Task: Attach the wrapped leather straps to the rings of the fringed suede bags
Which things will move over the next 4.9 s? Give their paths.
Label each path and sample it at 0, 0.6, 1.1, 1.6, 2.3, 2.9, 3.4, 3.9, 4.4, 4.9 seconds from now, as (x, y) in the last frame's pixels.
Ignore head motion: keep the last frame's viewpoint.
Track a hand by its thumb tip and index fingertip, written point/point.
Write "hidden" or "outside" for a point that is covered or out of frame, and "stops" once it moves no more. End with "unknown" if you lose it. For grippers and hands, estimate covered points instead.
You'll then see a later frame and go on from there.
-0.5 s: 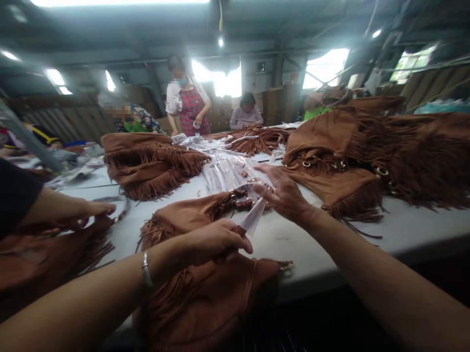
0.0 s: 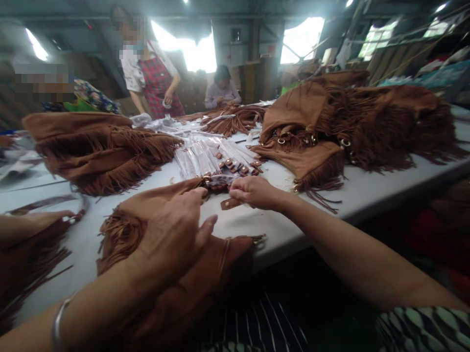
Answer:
brown fringed suede bag: (173, 259) (163, 247) (137, 227) (132, 226) (136, 227) (137, 221) stops
plastic-wrapped leather strap: (229, 183) (233, 179) (198, 163) (198, 170) (199, 173) (202, 175) stops
left hand: (221, 221)/(216, 205) (232, 226)/(231, 201) (190, 190)/(199, 193) (191, 198)/(191, 200) (194, 212)/(196, 208) (197, 206)/(202, 195) (198, 208)/(201, 197) (199, 210)/(202, 201) (197, 215)/(205, 204) (199, 211)/(203, 201)
right hand: (231, 197)/(235, 201) (246, 186)/(242, 187) (199, 176)/(205, 181) (196, 182)/(204, 189) (198, 184)/(202, 197) (203, 184)/(207, 194) (205, 186)/(212, 198) (206, 189)/(217, 199) (206, 196)/(219, 206) (206, 200)/(216, 207)

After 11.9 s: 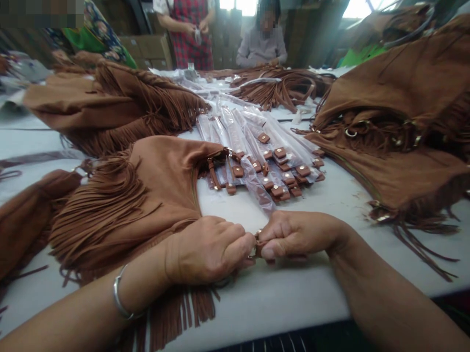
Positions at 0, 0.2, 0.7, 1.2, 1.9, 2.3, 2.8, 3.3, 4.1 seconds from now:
brown fringed suede bag: (147, 207) (147, 206) (132, 204) (136, 212) (147, 215) (160, 207) (136, 220) (135, 215) (83, 219)
plastic-wrapped leather strap: (255, 188) (257, 188) (246, 177) (263, 182) (273, 188) (271, 190) (274, 193) (271, 196) (235, 154)
left hand: (249, 258)/(244, 247) (249, 257)/(250, 239) (237, 231)/(233, 223) (237, 234)/(237, 229) (239, 247)/(241, 251) (238, 247)/(238, 249) (243, 246)/(237, 244) (246, 240)/(234, 238) (225, 196)/(207, 203)
right hand: (262, 255)/(278, 265) (265, 252)/(278, 264) (245, 225)/(249, 233) (263, 239)/(267, 241) (268, 249)/(274, 250) (270, 249)/(272, 253) (266, 253)/(274, 249) (262, 244)/(266, 245) (220, 188)/(245, 200)

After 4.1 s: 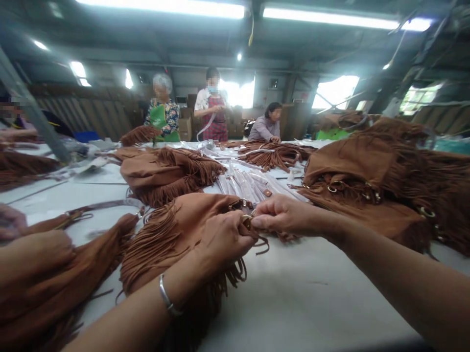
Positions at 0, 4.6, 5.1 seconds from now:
brown fringed suede bag: (180, 240) (149, 152) (149, 152)
brown fringed suede bag: (349, 161) (197, 233) (195, 234)
left hand: (251, 229)/(241, 234) (222, 201)/(212, 206) (221, 191)/(211, 195)
right hand: (254, 222)/(264, 229) (243, 192)/(246, 190) (244, 192)/(247, 190)

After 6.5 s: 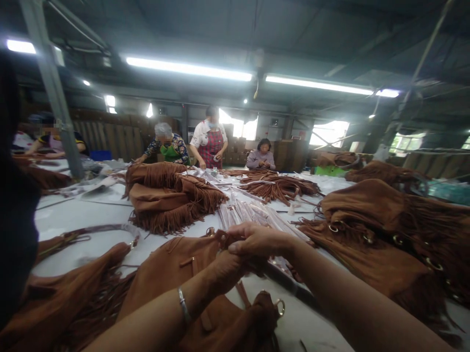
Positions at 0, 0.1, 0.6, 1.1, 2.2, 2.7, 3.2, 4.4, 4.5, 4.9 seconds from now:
brown fringed suede bag: (184, 298) (184, 298) (184, 298) (183, 292) (185, 317) (182, 332) (177, 325) (180, 350) stops
plastic-wrapped leather strap: (283, 277) (281, 276) (300, 286) (324, 321) (317, 320) (312, 326) (296, 288) (296, 300) stops
left hand: (261, 247)/(264, 244) (264, 251)/(266, 249) (249, 237)/(249, 255) (226, 229)/(220, 228) (252, 266)/(246, 251) (265, 289)/(253, 273) (249, 281)/(242, 277) (243, 284)/(239, 280) stops
right hand: (234, 251)/(225, 254) (233, 248)/(226, 251) (252, 254)/(247, 249) (250, 261)/(252, 267) (265, 253)/(260, 257) (256, 259)/(255, 270) (262, 276)/(264, 286) (249, 284)/(257, 294) stops

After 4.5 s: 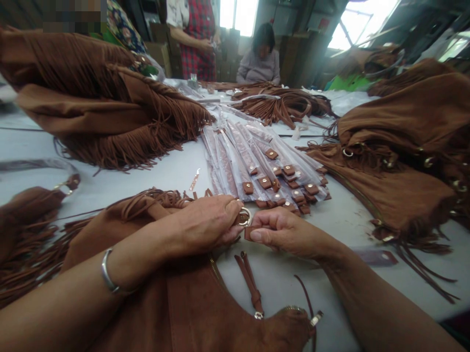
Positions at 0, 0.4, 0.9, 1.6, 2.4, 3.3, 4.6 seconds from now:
plastic-wrapped leather strap: (327, 257) (325, 258) (324, 272) (315, 272) (326, 275) (323, 275) (334, 280)
right hand: (250, 234)/(258, 241) (249, 235)/(259, 241) (250, 226)/(259, 236) (250, 216)/(256, 226) (249, 228)/(259, 235) (244, 224)/(251, 236) (251, 221)/(260, 230)

